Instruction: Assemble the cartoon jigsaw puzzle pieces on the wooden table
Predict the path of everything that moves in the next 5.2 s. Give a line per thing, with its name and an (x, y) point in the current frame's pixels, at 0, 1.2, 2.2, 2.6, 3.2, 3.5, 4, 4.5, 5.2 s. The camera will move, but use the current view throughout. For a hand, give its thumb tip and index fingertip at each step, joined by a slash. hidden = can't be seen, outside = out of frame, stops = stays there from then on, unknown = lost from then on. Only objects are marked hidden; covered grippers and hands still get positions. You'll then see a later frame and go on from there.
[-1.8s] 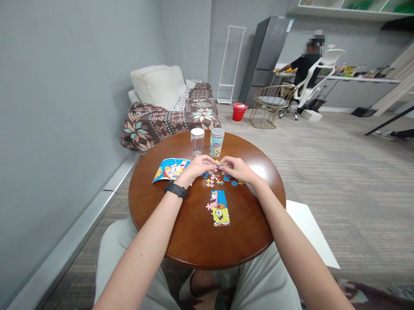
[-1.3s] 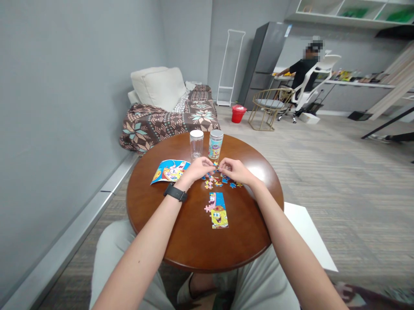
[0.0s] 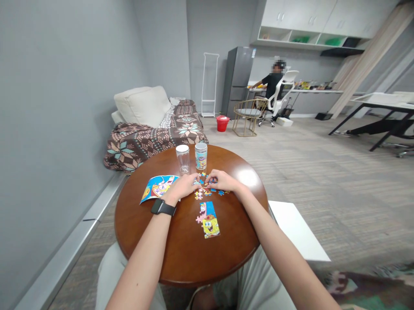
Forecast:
left hand: (200, 186)/(198, 182) (187, 180)/(189, 180) (188, 178)/(190, 178) (188, 180)/(191, 180) (188, 180)/(192, 181) (188, 179)/(191, 180) (190, 179)/(191, 180) stops
right hand: (207, 188)/(205, 184) (208, 182)/(205, 183) (226, 170)/(220, 167) (227, 171)/(221, 167) (224, 171)/(219, 168) (224, 171)/(218, 169) (221, 171)/(216, 170) (217, 176)/(213, 176) (215, 176)/(209, 177)

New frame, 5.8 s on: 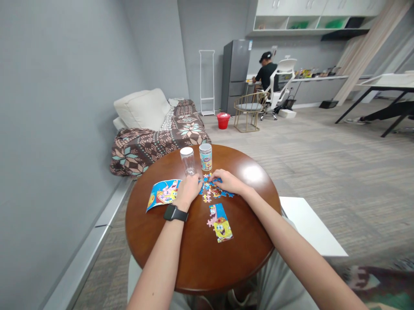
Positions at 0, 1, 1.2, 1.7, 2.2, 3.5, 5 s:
left hand: (202, 181)/(199, 181) (200, 181)/(199, 182) (200, 181)/(199, 183) (200, 181)/(199, 181) (202, 181)/(201, 179) (211, 184)/(211, 178) (213, 183)/(211, 180)
right hand: (216, 182)/(210, 182) (220, 182)/(215, 179) (219, 181)/(215, 180) (219, 176)/(214, 177) (223, 177)/(214, 172) (215, 179)/(212, 174) (216, 182)/(211, 175)

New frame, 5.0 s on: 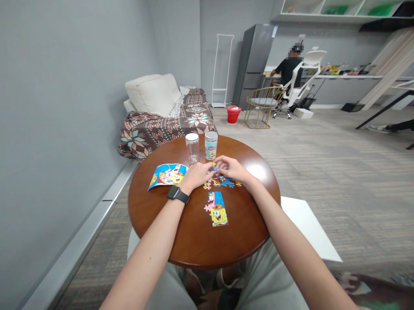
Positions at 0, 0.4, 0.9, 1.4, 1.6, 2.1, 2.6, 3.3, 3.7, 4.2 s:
blue puzzle piece: hidden hidden (220, 168) (225, 164) (232, 159) (233, 164) (233, 166) hidden hidden hidden
left hand: (214, 172)/(213, 169) (206, 168)/(202, 172) (202, 175)/(198, 179) (201, 179)/(196, 186) (199, 180)/(195, 186) (197, 178)/(192, 186) (197, 178)/(192, 186) (195, 177)/(196, 177) (196, 179)/(197, 179) (191, 178)/(196, 181)
right hand: (217, 171)/(214, 164) (223, 167)/(217, 167) (224, 168)/(218, 168) (228, 163)/(224, 163) (236, 159)/(232, 158) (236, 164)/(234, 163) (237, 164)/(233, 164) (230, 161)/(227, 160) (213, 173)/(210, 172) (213, 175)/(212, 173)

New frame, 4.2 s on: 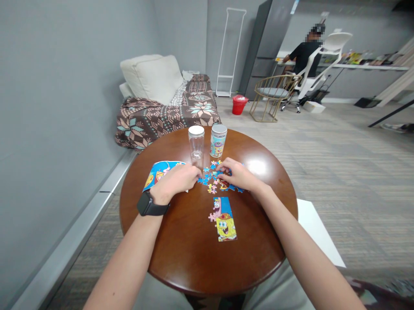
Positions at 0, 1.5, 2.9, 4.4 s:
left hand: (193, 178)/(198, 182) (204, 182)/(201, 181) stops
right hand: (219, 176)/(217, 173) (229, 172)/(223, 172) (241, 167)/(239, 168) (239, 173)/(243, 175)

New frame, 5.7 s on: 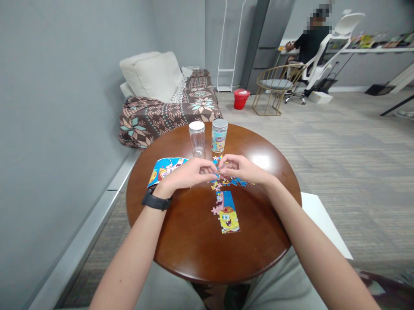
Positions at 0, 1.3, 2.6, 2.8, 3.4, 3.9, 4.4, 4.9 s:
blue edge puzzle piece: (217, 174) (214, 196) stops
left hand: (218, 179)/(217, 179) (214, 194)/(213, 192) (217, 184)/(209, 185) (215, 183)/(208, 183) (217, 179)/(209, 179) (207, 177)/(208, 172) stops
right hand: (219, 174)/(220, 170) (221, 176)/(221, 176) (224, 171)/(225, 173) (226, 170)/(227, 172) (226, 171)/(235, 182) (240, 155)/(237, 161) (230, 165)/(225, 159) (227, 171)/(222, 162)

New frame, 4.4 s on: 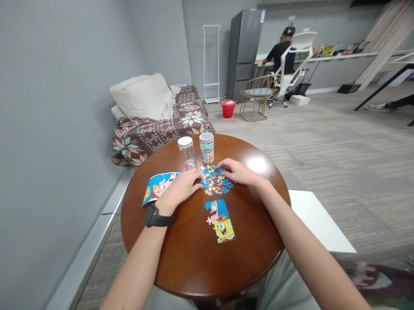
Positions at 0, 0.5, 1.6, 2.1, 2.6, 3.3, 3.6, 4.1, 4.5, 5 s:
right hand: (221, 174)/(216, 169) (219, 180)/(213, 171) (207, 191)/(201, 187) (205, 187)/(205, 184) (207, 186)/(206, 182) stops

